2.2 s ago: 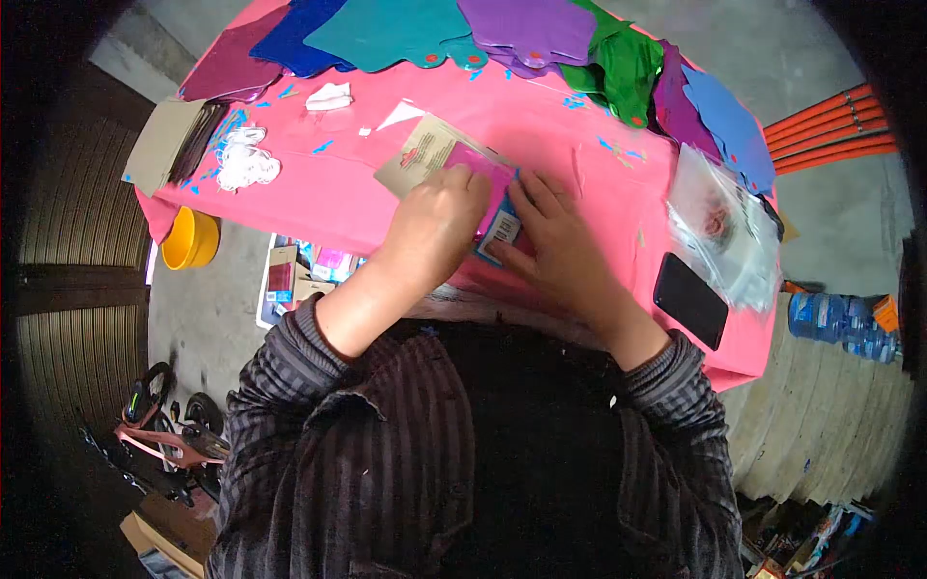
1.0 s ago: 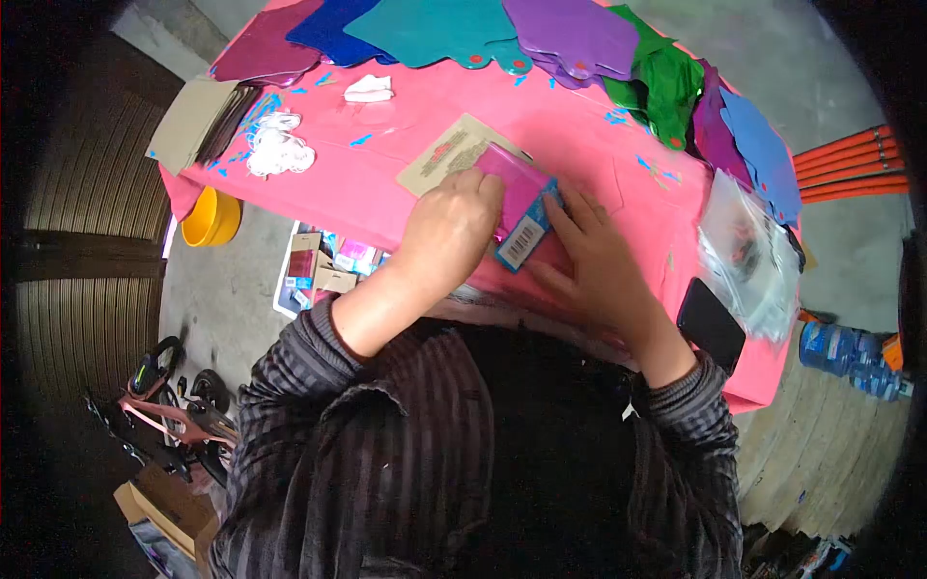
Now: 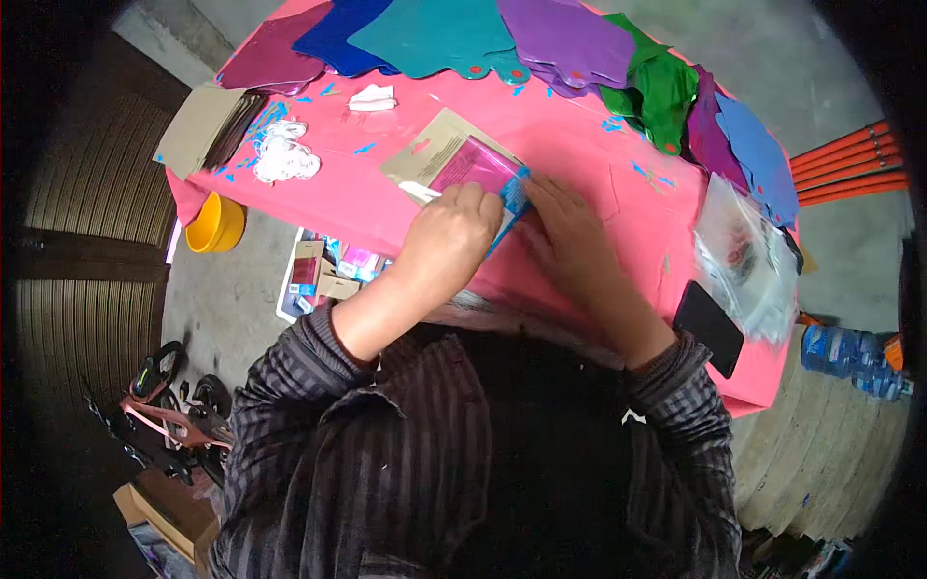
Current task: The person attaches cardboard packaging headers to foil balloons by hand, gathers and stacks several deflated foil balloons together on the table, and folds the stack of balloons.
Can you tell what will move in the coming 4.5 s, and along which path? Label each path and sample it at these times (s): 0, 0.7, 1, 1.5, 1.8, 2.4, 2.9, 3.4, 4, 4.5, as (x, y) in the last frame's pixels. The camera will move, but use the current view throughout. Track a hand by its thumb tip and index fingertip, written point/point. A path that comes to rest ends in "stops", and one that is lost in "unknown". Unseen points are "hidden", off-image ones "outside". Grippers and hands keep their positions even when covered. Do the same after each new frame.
stack of clear plastic bags: (744, 259) (744, 259) (744, 259) (750, 262) (754, 268) (737, 285) (734, 286) (735, 293) (736, 285) (736, 285)
left hand: (481, 224)/(482, 217) (527, 234)/(505, 206) (681, 235)/(667, 215) (724, 236)/(707, 226) (734, 237)/(729, 242) (697, 281)/(683, 274) (713, 236)/(699, 207) (736, 275)/(736, 250) (679, 240)/(678, 229) (450, 197)/(443, 145)
right hand: (521, 227)/(522, 180) (656, 287)/(668, 247) (728, 313)/(754, 281) (706, 364)/(737, 334) (702, 361)/(733, 336) (702, 357)/(728, 346) (703, 360)/(730, 344) (714, 353)/(736, 335) (709, 355)/(729, 343) (581, 277)/(581, 242)

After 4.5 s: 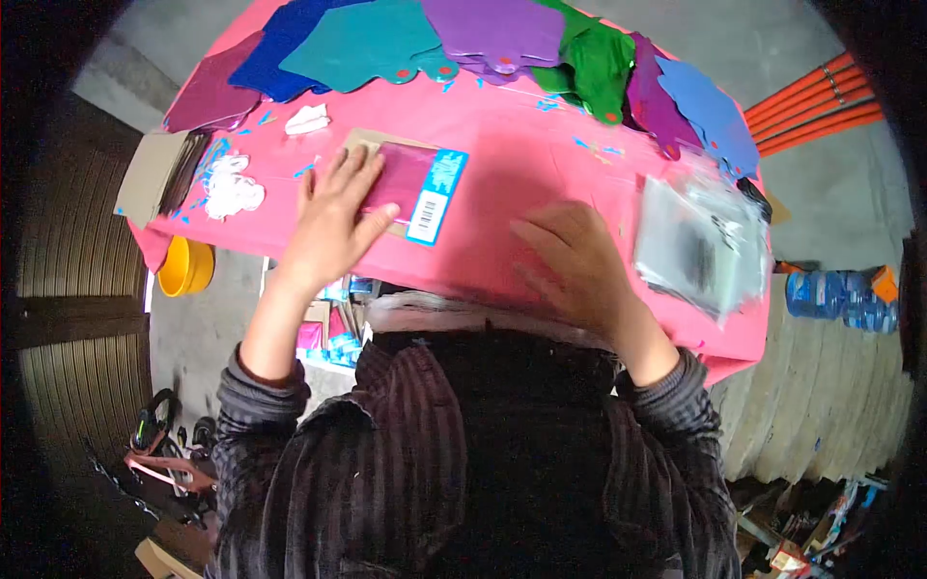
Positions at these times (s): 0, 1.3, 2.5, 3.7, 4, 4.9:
pink foil balloon package with cardboard header: (397, 182) (417, 182) (416, 177) (421, 194) (424, 191) (504, 238)
left hand: (388, 204)/(375, 154) (423, 239)/(427, 211) (419, 234)/(414, 228) (384, 165)/(366, 151) (378, 145)/(377, 131) (464, 149)/(464, 142)
right hand: (529, 260)/(522, 226) (467, 237)/(472, 220) (469, 230)/(464, 214) (481, 235)/(477, 225) (489, 214)/(493, 208) (551, 144)/(544, 165)

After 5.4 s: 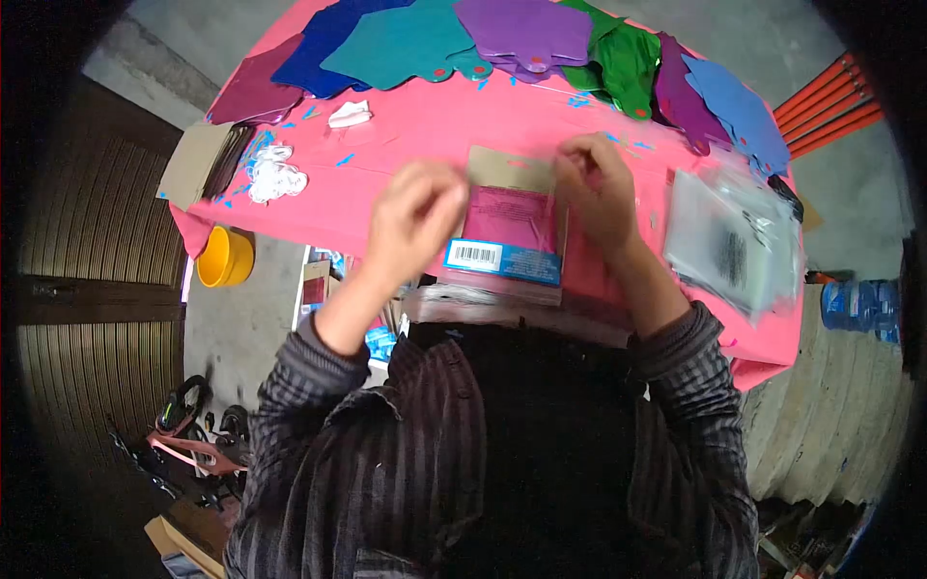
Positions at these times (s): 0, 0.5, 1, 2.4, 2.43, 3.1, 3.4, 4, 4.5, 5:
pink foil balloon package with cardboard header: (508, 219) (514, 191) (497, 180) (515, 216) (520, 218) (536, 248) (534, 253) (511, 213) (490, 177) (491, 176)
left hand: (463, 201)/(460, 185) (486, 273)/(494, 256) (489, 268)/(502, 252) (472, 144)/(477, 153) (478, 148)/(483, 157) (496, 173)/(497, 199) (499, 169)/(497, 195) (481, 141)/(455, 153) (495, 228)/(498, 207) (491, 257)/(500, 236)
right hand: (563, 156)/(566, 155) (522, 270)/(530, 262) (524, 250)/(533, 245) (559, 147)/(554, 152) (556, 146)/(547, 155) (544, 161)/(537, 173) (541, 169)/(540, 177) (570, 144)/(564, 157) (563, 223)/(566, 215) (550, 232)/(555, 221)

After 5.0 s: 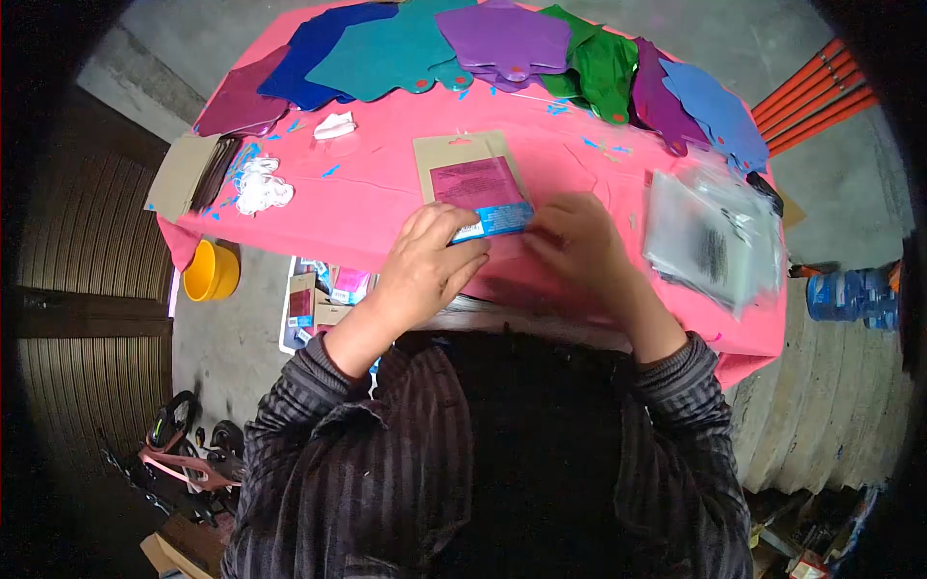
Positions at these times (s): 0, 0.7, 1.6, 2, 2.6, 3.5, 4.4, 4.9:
pink foil balloon package with cardboard header: (472, 184) (468, 188) (440, 182) stops
left hand: (474, 262)/(483, 242) (472, 286)/(488, 258) (465, 287)/(485, 262) (456, 267)/(469, 239) (465, 235)/(467, 213) (466, 249)/(478, 218) (424, 238)/(431, 221) (430, 237)/(445, 203)
right hand: (532, 236)/(536, 225) (520, 249)/(518, 236) (499, 235)/(500, 228) (510, 245)/(504, 227) (522, 217)/(519, 206) (517, 223)/(511, 212) (475, 252)/(469, 243) (466, 258)/(453, 246)

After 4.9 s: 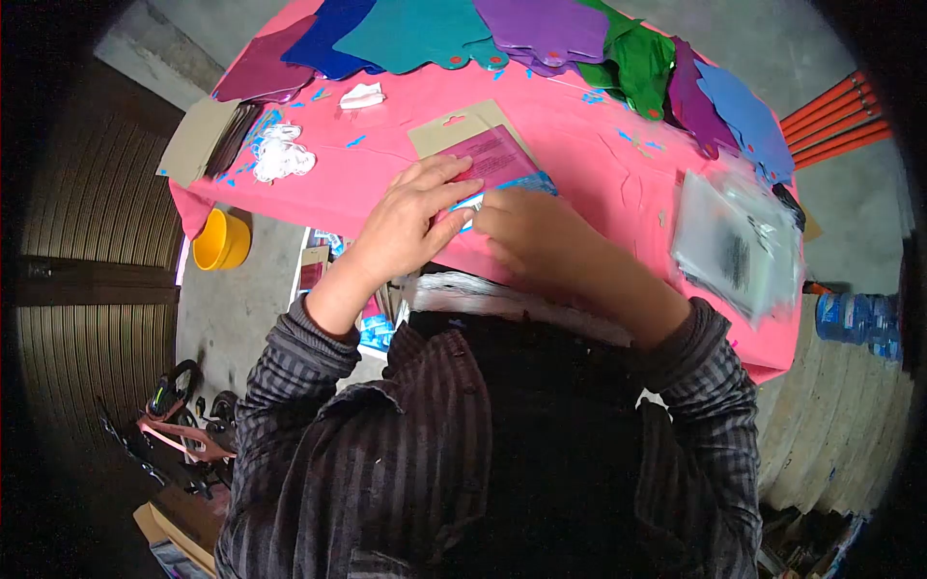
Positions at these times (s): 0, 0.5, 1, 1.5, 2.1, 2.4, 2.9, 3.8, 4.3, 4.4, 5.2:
pink foil balloon package with cardboard header: (481, 159) (484, 161) (490, 169) (492, 170) (490, 167) (488, 166) (499, 117) (281, 203) (316, 304) (331, 308) (342, 294)
left hand: (458, 216)/(477, 182) (466, 220)/(480, 186) (467, 224)/(482, 190) (476, 254)/(471, 239) (462, 228)/(454, 218) (450, 224)/(447, 198) (451, 207)/(434, 167) (247, 265)/(263, 251) (290, 321)/(301, 321) (301, 325)/(312, 327) (328, 165)/(335, 170)
right hand: (495, 240)/(482, 227) (497, 253)/(496, 242) (698, 278)/(707, 277) (598, 269)/(598, 227) (542, 196)/(555, 197) (535, 177)/(543, 183) (544, 175)/(543, 181) (546, 175)/(531, 171) (552, 174)/(537, 171) (552, 170)/(536, 169) (538, 172)/(527, 170)

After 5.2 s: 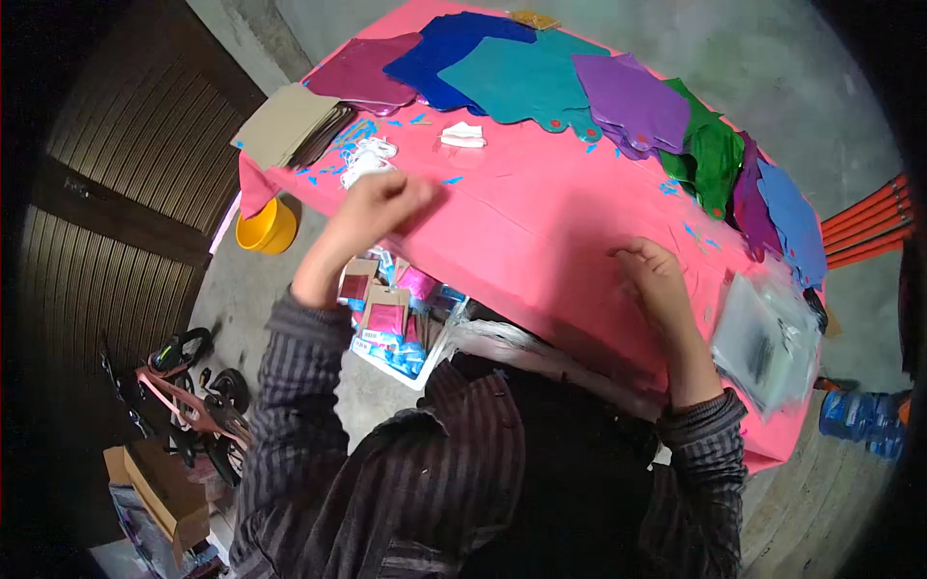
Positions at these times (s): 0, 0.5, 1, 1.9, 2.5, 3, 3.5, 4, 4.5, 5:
magenta star foil balloon: (359, 75) (359, 75) (359, 75) (358, 63) (373, 62) (353, 47) outside (498, 87) (559, 148) (571, 220)
left hand: (430, 200)/(433, 205) (467, 139)/(456, 133) (459, 142)/(458, 134) (390, 97)/(384, 97) (377, 69)/(363, 71) (297, 12)/(304, 13) outside (492, 120)/(483, 108) (416, 118)/(413, 95) (402, 106)/(402, 92)
right hand: (616, 255)/(606, 250) (511, 185)/(512, 170) (480, 140)/(482, 139) (477, 145)/(479, 140) (477, 147)/(478, 138) (480, 141)/(478, 140) (476, 149)/(481, 141) (529, 70)/(515, 86) (605, 155)/(610, 171) (633, 256)/(632, 253)

